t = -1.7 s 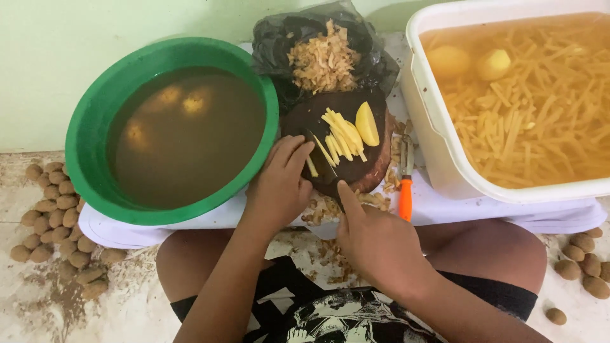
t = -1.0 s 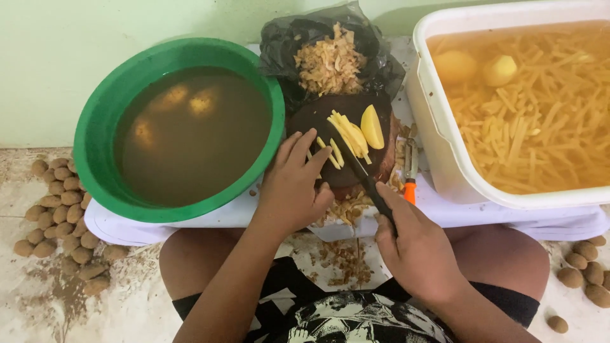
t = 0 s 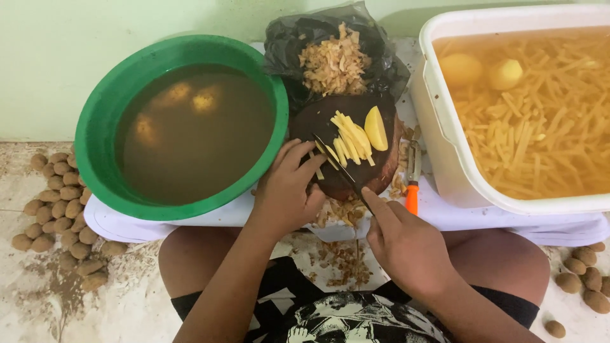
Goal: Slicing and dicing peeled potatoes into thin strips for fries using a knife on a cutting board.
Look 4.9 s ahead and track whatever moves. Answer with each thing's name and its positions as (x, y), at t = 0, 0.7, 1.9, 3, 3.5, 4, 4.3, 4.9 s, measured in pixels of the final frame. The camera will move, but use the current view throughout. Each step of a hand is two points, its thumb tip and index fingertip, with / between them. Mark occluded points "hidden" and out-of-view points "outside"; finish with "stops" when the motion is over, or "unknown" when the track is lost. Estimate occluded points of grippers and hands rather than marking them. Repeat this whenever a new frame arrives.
black-handled kitchen knife: (352, 183) (352, 181) (348, 190) (377, 178) (366, 182) (367, 181) (371, 182) (368, 186)
left hand: (310, 184)/(324, 156) (317, 182)/(322, 140) (336, 192)/(329, 153) (349, 189)/(336, 157) (345, 190)/(338, 152) (345, 189)/(340, 156) (344, 190)/(341, 154) (340, 192)/(339, 158)
right hand: (377, 222)/(367, 190) (377, 223)/(366, 190) (372, 231)/(361, 198) (399, 227)/(397, 194) (384, 227)/(384, 193) (388, 228)/(387, 193) (392, 228)/(391, 193) (390, 233)/(385, 197)

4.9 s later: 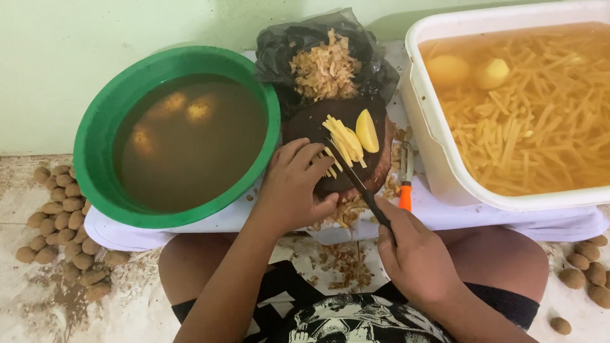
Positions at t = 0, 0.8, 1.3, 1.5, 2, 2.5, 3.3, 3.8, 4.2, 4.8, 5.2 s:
black-handled kitchen knife: (361, 189) (366, 183) (364, 183) (355, 180) (366, 195) (392, 181) (415, 177) (388, 184) (380, 190) (409, 180) (408, 182)
bunch of potato strips: (343, 142) (343, 142) (343, 142) (343, 142) (343, 142) (342, 146) (346, 152) (339, 150) (333, 151) (345, 159) (345, 159)
small potato slice: hidden hidden hidden hidden hidden hidden hidden hidden (349, 144) (356, 148) (362, 154)
left hand: (333, 196)/(331, 162) (338, 194)/(333, 145) (338, 187)/(328, 145) (319, 190)/(311, 182) (316, 187)/(315, 174) (319, 169)/(327, 165) (318, 140)/(333, 150) (306, 160)/(328, 143) (314, 172)/(327, 148) (349, 156)/(348, 141) (335, 150)/(349, 146)
right hand: (383, 234)/(378, 198) (391, 225)/(378, 188) (382, 226)/(376, 191) (373, 220)/(365, 185) (395, 241)/(387, 206) (419, 235)/(418, 197) (438, 230)/(437, 196) (414, 235)/(411, 198) (405, 238)/(398, 200) (434, 234)/(436, 198) (432, 234)/(433, 199)

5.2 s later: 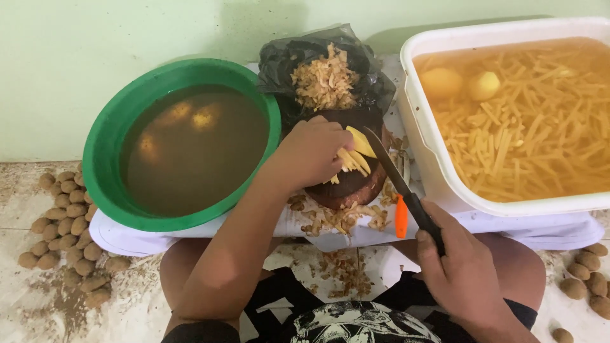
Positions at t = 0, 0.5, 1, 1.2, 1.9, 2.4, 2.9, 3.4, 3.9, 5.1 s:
black-handled kitchen knife: (403, 188) (386, 197) (371, 185) (370, 180) (363, 186) (355, 184) (355, 178) (473, 126) (554, 131) (513, 78)
bunch of potato strips: (345, 163) (339, 164) (330, 158) (330, 157) (326, 155) (326, 151) (326, 142) (450, 84) (492, 115) (492, 115)
few loose potato strips: hidden hidden hidden hidden hidden hidden hidden (337, 135) hidden (362, 125)
left hand: (333, 156)/(346, 153) (329, 159)/(340, 156) (309, 183)/(320, 165) (313, 181)/(321, 156) (316, 174)/(320, 138) (322, 174)/(327, 140) (321, 165)/(326, 132) (423, 112)/(459, 74) (459, 91)/(488, 100) (338, 126)/(339, 129)
right hand: (426, 238)/(427, 204) (415, 241)/(404, 207) (392, 227)/(388, 191) (388, 222)/(389, 188) (381, 216)/(376, 188) (371, 213)/(365, 187) (376, 208)/(369, 180) (514, 181)/(495, 141) (608, 180)/(577, 141) (541, 128)/(542, 92)

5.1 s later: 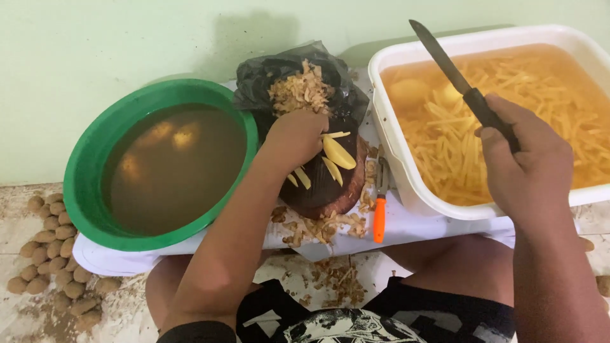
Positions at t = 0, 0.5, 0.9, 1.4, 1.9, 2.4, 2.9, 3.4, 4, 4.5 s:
black-handled kitchen knife: (464, 88) (556, 59) (538, 67) (520, 74) (518, 74) (518, 73) (554, 66) (572, 65) (570, 67) (559, 70)
few loose potato strips: (335, 135) (414, 97) hidden hidden hidden hidden hidden hidden hidden hidden
few loose potato strips: (299, 177) (299, 177) (301, 181) (303, 184) (304, 184) (305, 184) (415, 125) hidden hidden hidden
left hand: (313, 138)/(314, 140) (380, 96)/(387, 100) (420, 96)/(427, 86) (283, 177)/(301, 175) (285, 181)/(288, 179) (285, 182)/(286, 178) (369, 127)/(373, 124) (469, 107)/(470, 114) (407, 112)/(407, 100) (321, 179)/(326, 187)
right hand: (492, 133)/(491, 99) (557, 128)/(567, 86) (549, 128)/(557, 90) (534, 134)/(539, 95) (533, 131)/(539, 94) (534, 133)/(537, 95) (554, 132)/(566, 92) (570, 131)/(583, 91) (566, 131)/(580, 91) (558, 137)/(572, 95)

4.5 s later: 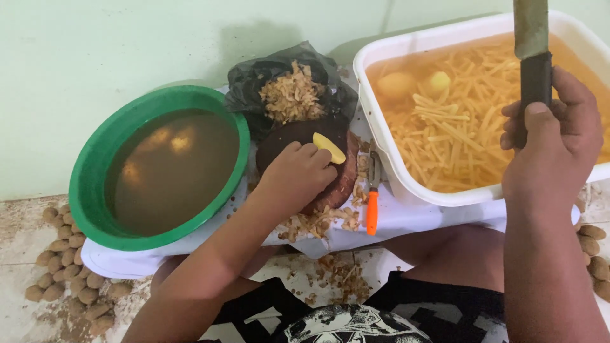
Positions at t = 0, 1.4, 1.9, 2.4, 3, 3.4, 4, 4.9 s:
black-handled kitchen knife: (532, 50) (328, 195) (329, 197) (327, 198) (325, 196) (323, 195) (322, 191) (325, 198)
left hand: (313, 173)/(317, 181) (304, 183)/(299, 172) (304, 183)/(299, 174) (303, 184)/(299, 173) stops
right hand: (536, 116)/(547, 74) (349, 233)/(341, 201) (349, 234)/(341, 204) (351, 236)/(340, 206) (349, 239)/(338, 205) (346, 240)/(334, 201) (343, 229)/(335, 199) (348, 242)/(339, 208)

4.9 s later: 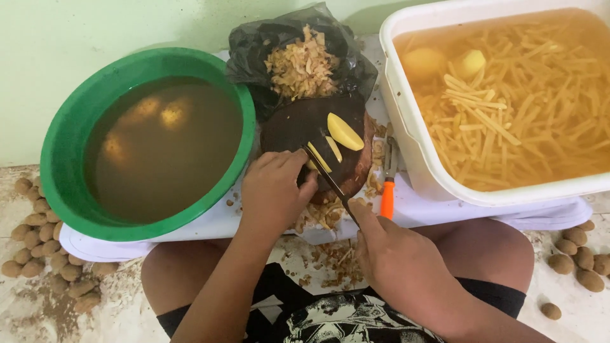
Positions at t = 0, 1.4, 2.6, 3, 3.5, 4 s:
black-handled kitchen knife: (338, 191) (348, 177) (344, 173) (339, 168) (344, 173) (344, 174)
left hand: (309, 172)/(304, 163) (310, 173)/(317, 153) (312, 170)/(313, 155) (312, 175)/(308, 154) (312, 175)/(308, 163) (316, 171)/(308, 163)
right hand: (363, 241)/(355, 203) (369, 219)/(361, 183) (360, 213)/(354, 175) (360, 204)/(351, 173) (368, 217)/(362, 181) (367, 219)/(363, 182)

